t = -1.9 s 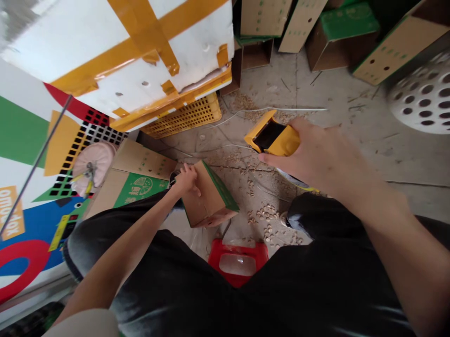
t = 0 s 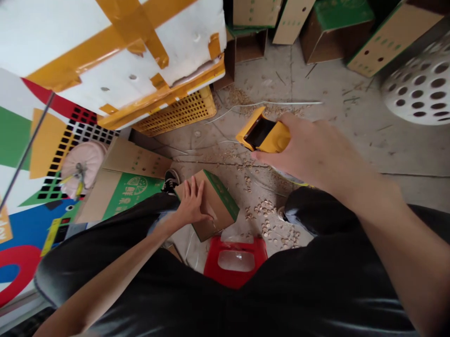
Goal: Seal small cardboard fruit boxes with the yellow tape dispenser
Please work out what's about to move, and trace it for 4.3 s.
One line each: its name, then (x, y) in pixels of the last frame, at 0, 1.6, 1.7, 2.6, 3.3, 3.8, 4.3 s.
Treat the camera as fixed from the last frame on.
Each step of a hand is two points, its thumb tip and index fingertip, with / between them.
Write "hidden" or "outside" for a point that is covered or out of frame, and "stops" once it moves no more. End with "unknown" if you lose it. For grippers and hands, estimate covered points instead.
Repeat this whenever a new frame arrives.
small brown and green cardboard fruit box: (209, 204) (219, 221) (221, 223) (220, 227) (219, 226) (221, 227) (223, 228)
left hand: (212, 215)/(200, 180) (219, 204)/(223, 208) (221, 209)/(225, 213) (221, 218)/(216, 204) (209, 198)/(213, 200) (212, 193)/(211, 198) (213, 193)/(211, 198)

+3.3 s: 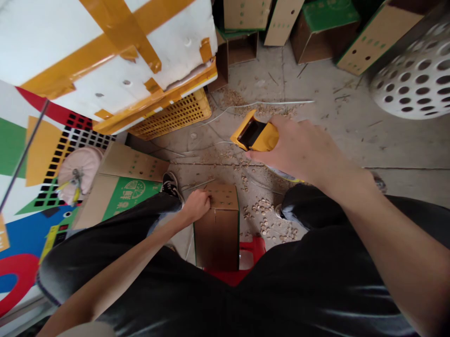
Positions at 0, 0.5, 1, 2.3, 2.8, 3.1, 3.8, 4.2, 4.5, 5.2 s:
left hand: (206, 198)/(210, 200) (208, 193)/(208, 198) (210, 193)/(208, 198) (207, 201)/(213, 197) (203, 200)/(205, 205) (203, 199)/(206, 197) (200, 194)/(204, 196) (199, 197)/(203, 199) (198, 198)/(203, 197) (203, 189)/(205, 188)

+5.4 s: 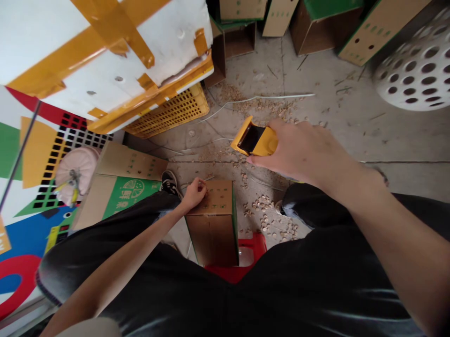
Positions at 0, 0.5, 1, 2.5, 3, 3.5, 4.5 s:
left hand: (204, 188)/(206, 184) (210, 188)/(210, 188) (207, 186)/(209, 189) (208, 187)/(209, 193) (211, 182)/(205, 192) (209, 179)/(203, 192) (211, 176)/(214, 195)

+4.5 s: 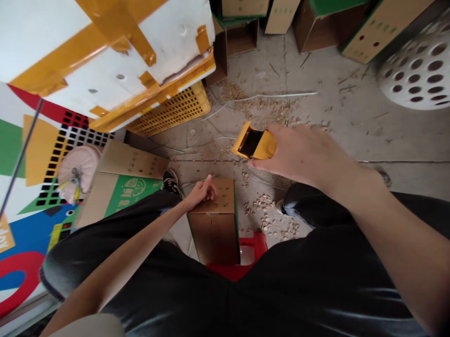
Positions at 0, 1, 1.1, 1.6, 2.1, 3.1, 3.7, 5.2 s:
yellow tape dispenser: (256, 144) (255, 146) (255, 146) (256, 146) (255, 148) (253, 149) (253, 150) (247, 151)
left hand: (213, 175)/(215, 194) (221, 197)/(225, 197) (224, 195)/(224, 197) (226, 193)/(223, 195) (219, 190)/(224, 191) (219, 187)/(222, 192) (215, 180)/(216, 184) (228, 196)/(227, 189)
right hand: (254, 159)/(270, 142) (253, 162)/(270, 144) (254, 162)/(270, 145) (256, 161)/(270, 144) (257, 162)/(270, 146) (253, 164)/(267, 145) (254, 165)/(267, 147) (250, 164)/(262, 147)

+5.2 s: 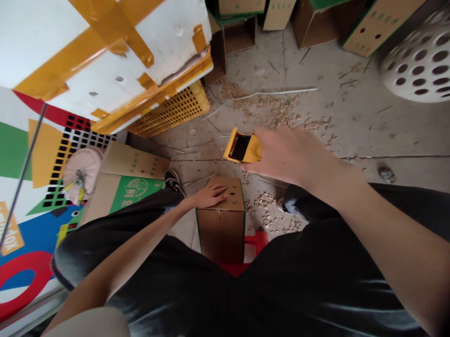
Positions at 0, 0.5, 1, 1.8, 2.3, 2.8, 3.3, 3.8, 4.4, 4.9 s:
left hand: (228, 195)/(227, 187) (223, 194)/(224, 194) (223, 195)/(223, 197) (220, 193)/(220, 197) (221, 193)/(221, 197) (219, 192)/(218, 198) stops
right hand: (248, 161)/(259, 145) (250, 163)/(261, 146) (254, 163)/(266, 148) (252, 166)/(263, 148) (253, 166)/(262, 148) (250, 167)/(262, 149) (249, 167)/(260, 149) (251, 167)/(262, 149) (248, 170)/(260, 150) (248, 170)/(258, 151)

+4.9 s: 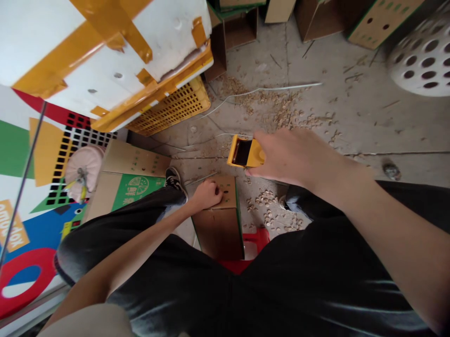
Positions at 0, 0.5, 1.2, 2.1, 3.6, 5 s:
small brown and green cardboard fruit box: (219, 217) (219, 217) (220, 218) (220, 218) (231, 215) (226, 214)
left hand: (219, 190)/(218, 194) (221, 189)/(218, 195) (223, 189)/(220, 194) (219, 187)/(215, 193) (238, 215)/(237, 196) (228, 221)/(231, 190)

